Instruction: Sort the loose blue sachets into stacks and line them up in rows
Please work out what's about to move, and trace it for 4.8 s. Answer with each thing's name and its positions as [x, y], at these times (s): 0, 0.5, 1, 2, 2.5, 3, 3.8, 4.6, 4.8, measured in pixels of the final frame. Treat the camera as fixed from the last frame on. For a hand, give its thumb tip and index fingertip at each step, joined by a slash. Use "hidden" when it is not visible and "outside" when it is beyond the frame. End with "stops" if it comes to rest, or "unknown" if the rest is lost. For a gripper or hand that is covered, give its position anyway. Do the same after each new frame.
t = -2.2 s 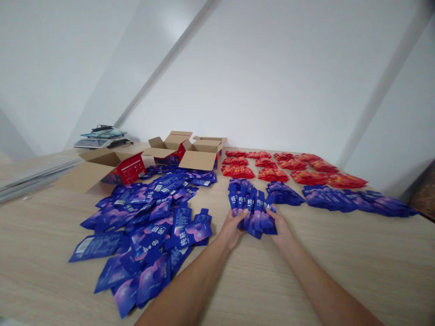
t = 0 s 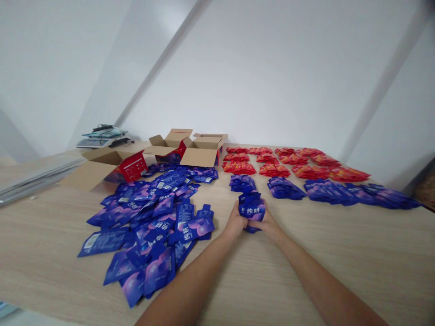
blue sachet: hidden hidden hidden [207, 175] [222, 186] [220, 213] [229, 213] [238, 195] hidden
left hand: [249, 222]/[245, 199] [234, 213]/[234, 199] [247, 218]/[248, 199] [208, 188]/[212, 185] [220, 181]/[223, 182] [208, 193]/[209, 185] [227, 218]/[233, 207] [244, 184]/[243, 193] [249, 200]/[245, 192]
right hand: [248, 222]/[254, 198] [247, 219]/[252, 202] [248, 216]/[256, 198] [249, 213]/[255, 196] [249, 213]/[256, 196] [249, 212]/[256, 196] stops

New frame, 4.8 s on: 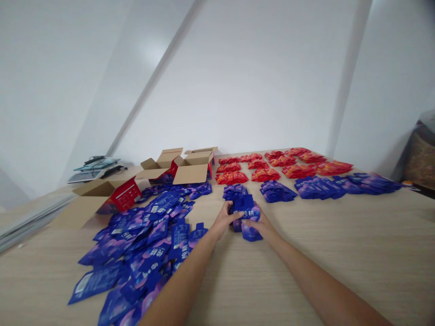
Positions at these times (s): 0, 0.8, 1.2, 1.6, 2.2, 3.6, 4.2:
stack of blue sachets: [247, 216] [241, 219] [241, 218] [242, 218] [242, 219] [393, 214] [416, 204]
left hand: [240, 210]/[237, 203] [238, 215]/[233, 206] [234, 217]/[229, 206] [246, 228]/[237, 207] [244, 229]/[238, 211] [390, 214]/[390, 210] [428, 208]/[403, 195]
right hand: [243, 220]/[246, 203] [242, 219]/[243, 206] [245, 217]/[245, 210] [242, 220]/[246, 203] [243, 229]/[244, 210] [391, 207]/[384, 208] [420, 201]/[414, 200]

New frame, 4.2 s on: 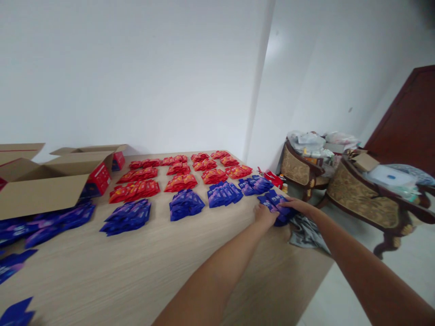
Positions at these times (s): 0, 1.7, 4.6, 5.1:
left hand: [280, 211]/[271, 201] [281, 223]/[269, 201] outside outside

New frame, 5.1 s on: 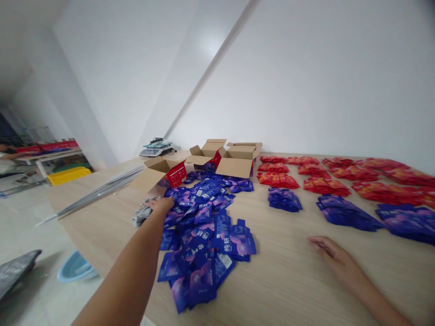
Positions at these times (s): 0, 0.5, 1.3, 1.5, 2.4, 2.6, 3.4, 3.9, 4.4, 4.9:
stack of blue sachets: [241, 241] [241, 241] [307, 262] [307, 266] [288, 236] [287, 244] [301, 247] [299, 248] [288, 255] [293, 253]
blue sachet: hidden hidden [229, 230] [229, 230] [229, 230] [229, 230] [232, 223] [272, 230] hidden hidden
left hand: [174, 196]/[167, 198] [209, 196]/[206, 190] [312, 253]/[300, 226] [289, 244]/[284, 225] [274, 223]/[279, 223] [288, 235]/[285, 228] [241, 223]/[237, 218] [274, 222]/[274, 215] [288, 232]/[284, 227] [258, 208]/[257, 207]
right hand: [315, 246]/[309, 242] [311, 245]/[306, 240] [310, 238]/[303, 236] [310, 248]/[304, 236] [297, 235]/[294, 237] [290, 239]/[290, 242] [300, 240]/[294, 235] [299, 241]/[292, 232] [285, 251]/[292, 231] [289, 250]/[286, 233]

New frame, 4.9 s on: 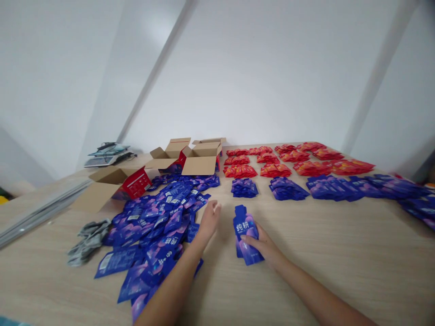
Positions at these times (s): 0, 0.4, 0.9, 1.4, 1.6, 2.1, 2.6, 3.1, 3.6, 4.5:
stack of blue sachets: [247, 235] [254, 227] [256, 224] [255, 224] [258, 221] [257, 224] [257, 224] [257, 225] [258, 224] [259, 221]
blue sachet: hidden [211, 204] [240, 210] hidden hidden hidden hidden hidden hidden hidden
left hand: [220, 203]/[221, 202] [231, 217]/[221, 207] [245, 219]/[239, 210] [254, 216]/[254, 212] [251, 214]/[254, 209] [209, 191]/[204, 185] [206, 196]/[208, 196] [246, 201]/[253, 208] [214, 203]/[212, 195] [242, 214]/[238, 208]
right hand: [243, 234]/[244, 220] [252, 225]/[252, 216] [254, 221]/[254, 214] [253, 225]/[261, 207] [253, 225]/[263, 205] [251, 224]/[258, 211] unknown

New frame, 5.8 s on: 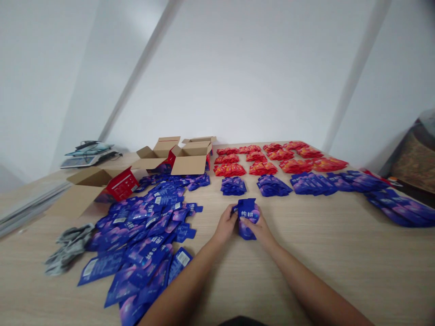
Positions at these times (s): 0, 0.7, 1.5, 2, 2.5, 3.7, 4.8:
left hand: [238, 213]/[240, 206] [198, 210]/[201, 204] [238, 198]/[235, 205] [251, 217]/[243, 200] [244, 203]/[246, 206] [234, 208]/[236, 206] [256, 229]/[250, 211]
right hand: [242, 218]/[248, 206] [239, 219]/[248, 207] [241, 220]/[249, 208] [240, 222]/[251, 203] [247, 212]/[249, 207] [255, 207]/[253, 207] [258, 205]/[253, 205]

